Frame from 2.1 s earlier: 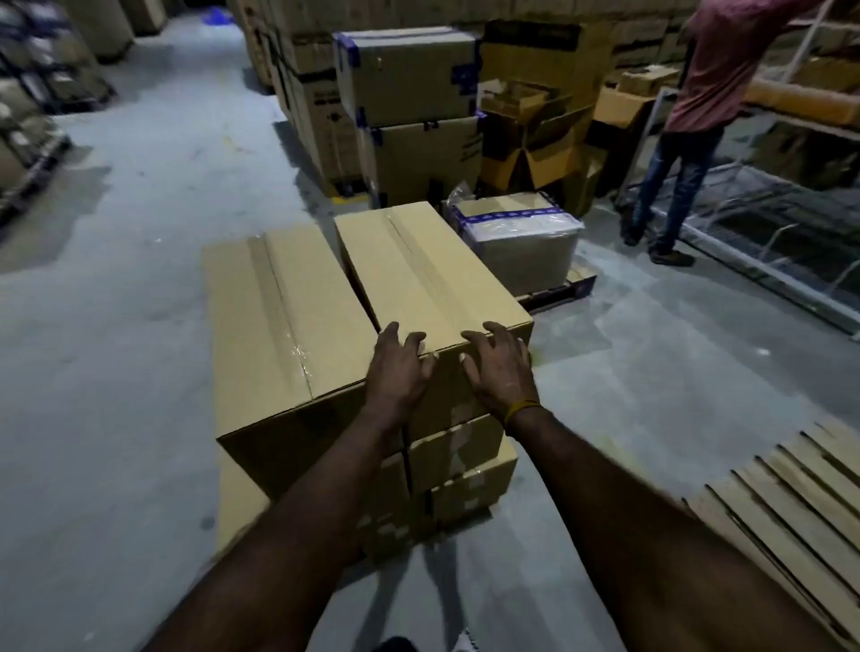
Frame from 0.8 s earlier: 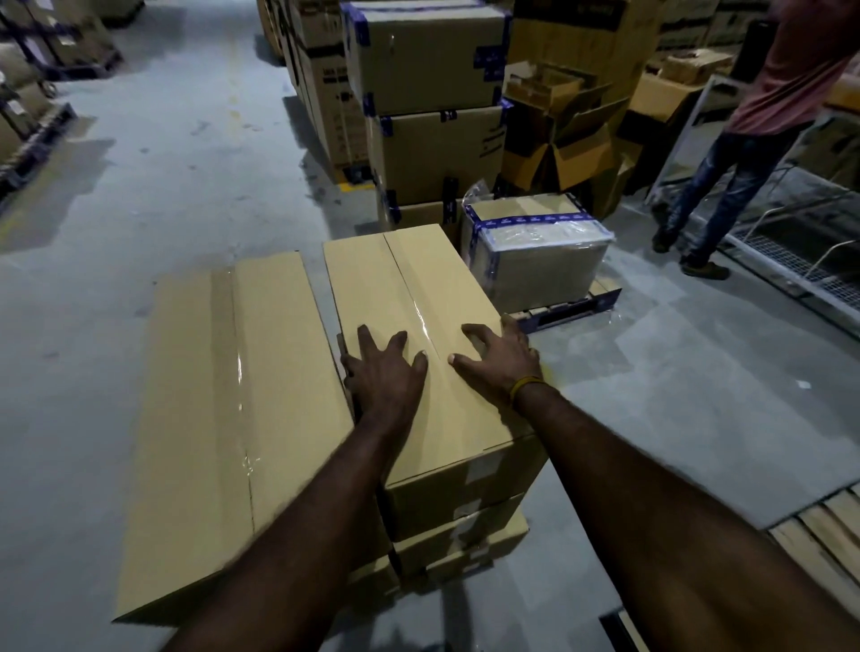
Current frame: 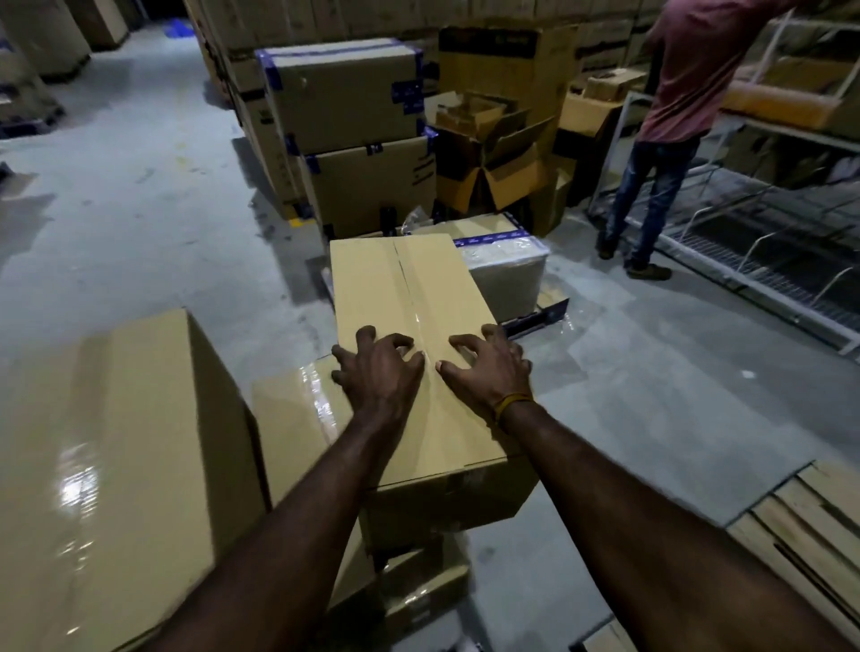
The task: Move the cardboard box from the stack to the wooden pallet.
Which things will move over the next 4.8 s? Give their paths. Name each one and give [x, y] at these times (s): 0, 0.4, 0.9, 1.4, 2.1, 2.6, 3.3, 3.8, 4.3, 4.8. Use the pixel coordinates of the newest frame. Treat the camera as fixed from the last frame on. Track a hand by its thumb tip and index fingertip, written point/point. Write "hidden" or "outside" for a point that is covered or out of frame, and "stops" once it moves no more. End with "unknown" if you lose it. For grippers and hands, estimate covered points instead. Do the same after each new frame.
long taped cardboard box: [419, 370] [616, 344] [767, 340] [790, 290] [851, 273] outside outside outside outside outside
left hand: [430, 353]/[416, 342] [621, 334]/[603, 322] [764, 332]/[747, 321] [788, 291]/[780, 285] [846, 287]/[846, 285] outside outside outside outside outside
right hand: [448, 361]/[464, 338] [636, 344]/[650, 327] [773, 347]/[795, 340] [792, 304]/[821, 310] [846, 296]/outside outside outside outside outside outside

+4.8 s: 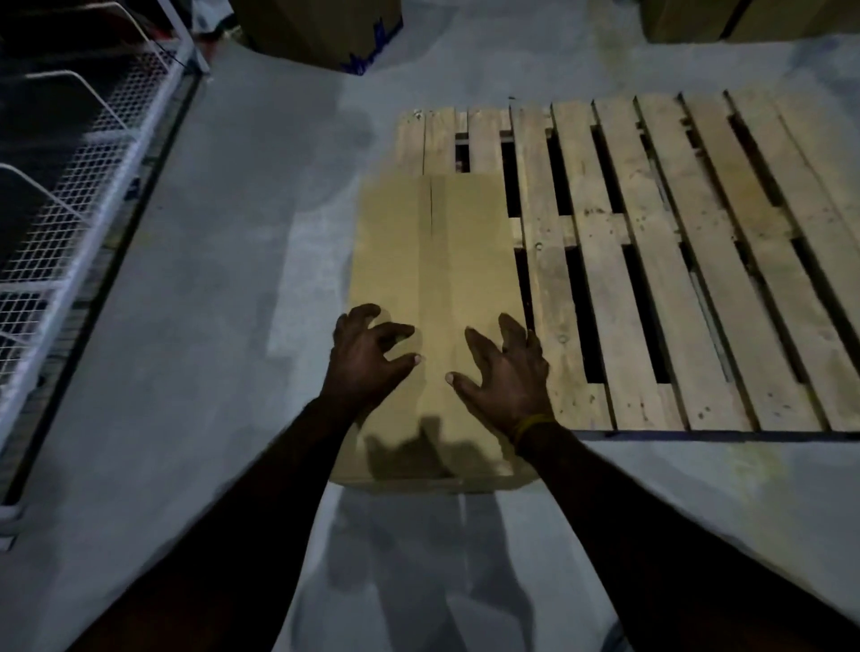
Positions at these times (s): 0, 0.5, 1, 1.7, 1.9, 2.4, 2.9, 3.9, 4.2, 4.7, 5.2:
long taped cardboard box: [433, 323] [438, 324] [428, 305] [406, 291] [401, 292] [400, 284] [396, 283] [393, 292] stops
left hand: [420, 360]/[408, 331] [407, 473]/[412, 403] [357, 440]/[382, 388] [326, 431]/[348, 378] [327, 432]/[349, 380] [333, 420]/[351, 368] [324, 424]/[345, 378] [318, 434]/[340, 393] [320, 429]/[341, 389] [323, 430]/[340, 390] [390, 435]/[387, 378]
right hand: [453, 377]/[474, 330] [482, 472]/[483, 396] [472, 444]/[458, 388] [449, 428]/[428, 374] [452, 428]/[428, 373] [455, 415]/[431, 361] [451, 415]/[430, 363] [451, 425]/[431, 375] [453, 421]/[433, 370] [449, 420]/[431, 371] [456, 430]/[459, 378]

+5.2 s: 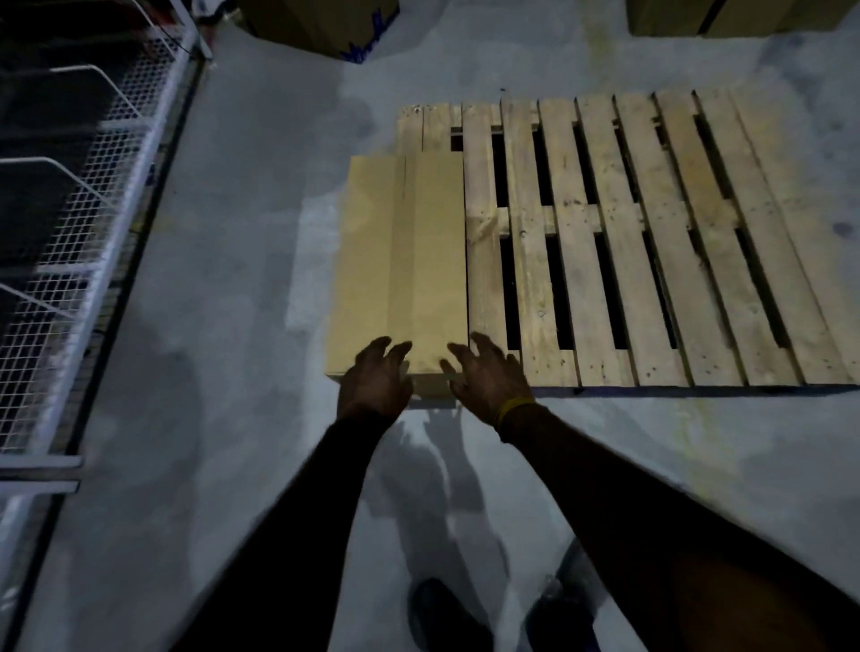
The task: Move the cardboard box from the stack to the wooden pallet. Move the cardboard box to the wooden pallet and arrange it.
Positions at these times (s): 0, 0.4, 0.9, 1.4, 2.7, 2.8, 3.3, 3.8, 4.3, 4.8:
left hand: [407, 377]/[404, 338] [458, 393]/[457, 326] outside unknown
right hand: [453, 373]/[455, 338] [543, 396]/[546, 340] outside unknown

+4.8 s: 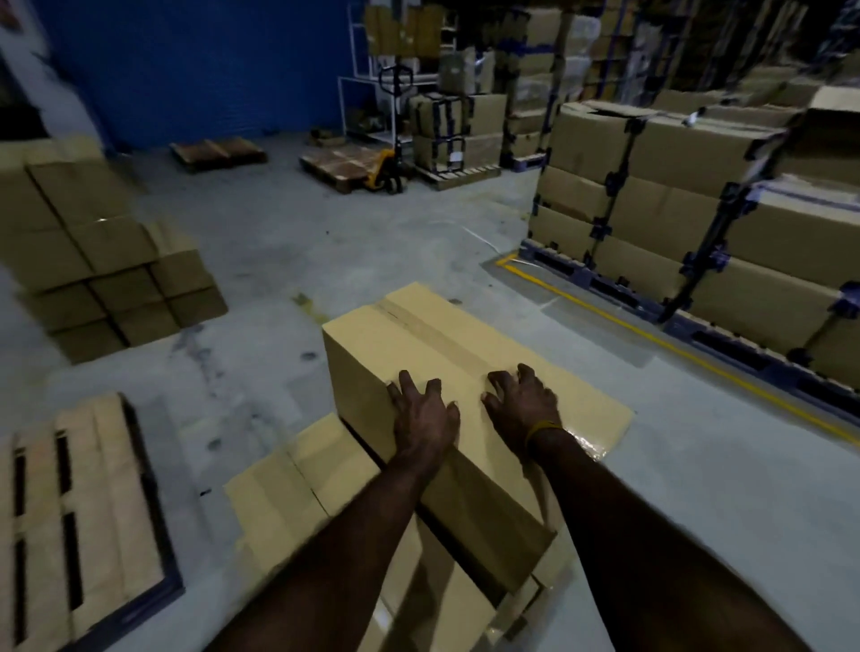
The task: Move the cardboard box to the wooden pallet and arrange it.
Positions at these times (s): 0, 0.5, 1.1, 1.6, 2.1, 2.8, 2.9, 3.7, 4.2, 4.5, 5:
long taped cardboard box: [464, 410] [453, 420] [451, 423] [429, 430] [270, 481] outside outside outside outside outside outside
left hand: [451, 403]/[437, 383] [452, 407]/[442, 384] [464, 395]/[441, 379] [424, 402]/[406, 390] [229, 487]/[209, 464] outside outside outside outside outside outside
right hand: [488, 391]/[496, 373] [487, 375]/[492, 356] [476, 376]/[482, 347] [438, 398]/[444, 369] [250, 480]/[274, 430] outside outside outside outside outside outside

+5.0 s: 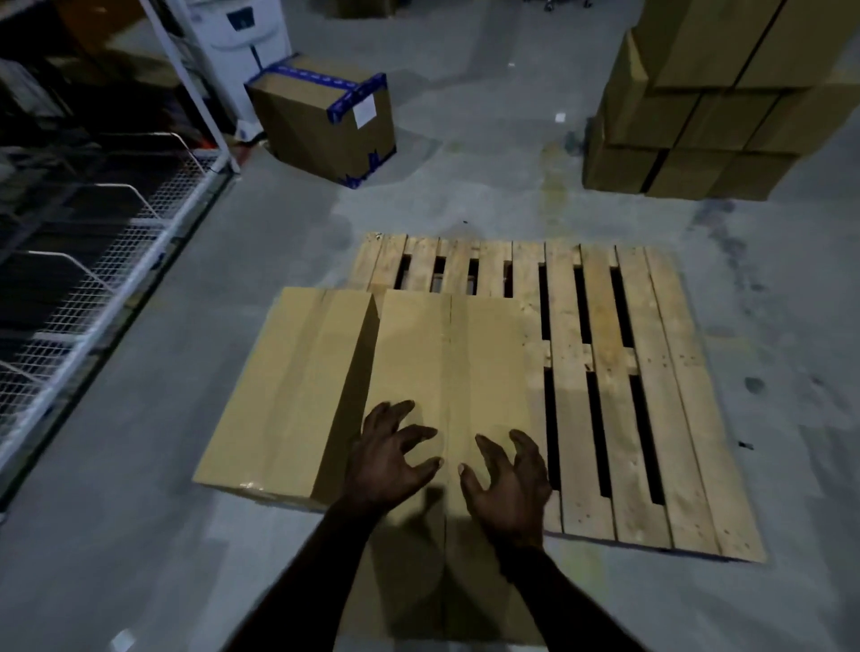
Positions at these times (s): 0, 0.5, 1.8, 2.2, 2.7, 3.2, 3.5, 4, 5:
long taped cardboard box: [447, 454] [420, 451] [420, 408] [416, 405] [418, 391] [419, 389] [419, 390] [417, 386] [413, 395]
left hand: [439, 459]/[431, 429] [410, 444]/[404, 420] [335, 536]/[357, 492] [323, 529]/[347, 480] [321, 505]/[338, 468] [324, 500]/[338, 464] [317, 499]/[334, 467] [316, 493]/[334, 463] outside/[304, 584]
right hand: [461, 464]/[478, 436] [425, 464]/[440, 434] [413, 553]/[412, 503] [412, 541]/[411, 492] [413, 520]/[413, 475] [416, 513]/[412, 471] [417, 513]/[412, 471] [417, 508]/[413, 467] outside/[356, 612]

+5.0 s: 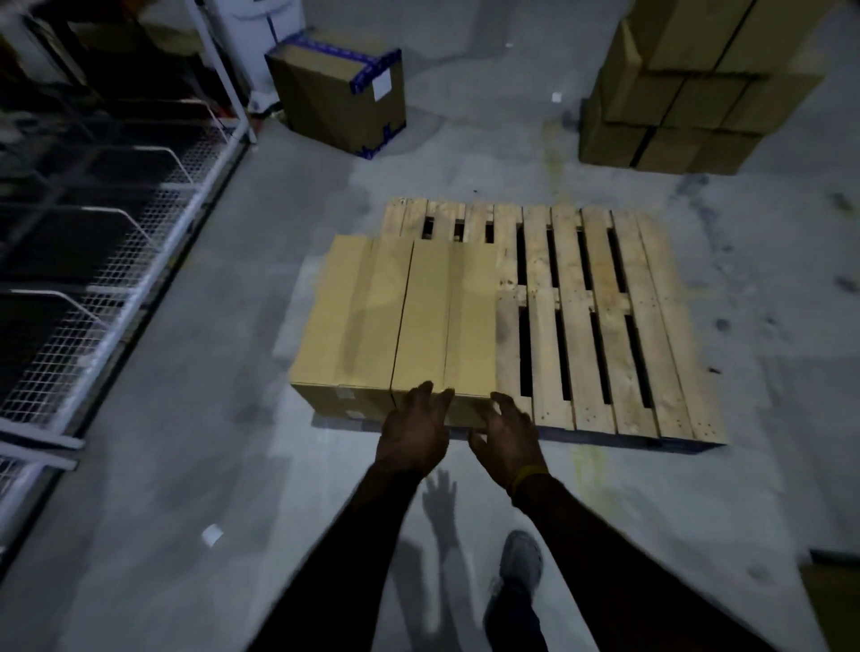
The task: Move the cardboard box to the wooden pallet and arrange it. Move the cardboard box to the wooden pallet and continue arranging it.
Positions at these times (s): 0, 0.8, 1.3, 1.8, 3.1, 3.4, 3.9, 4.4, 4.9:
left hand: [441, 424]/[447, 385] outside outside outside outside outside outside outside outside
right hand: [475, 439]/[478, 405] outside outside unknown

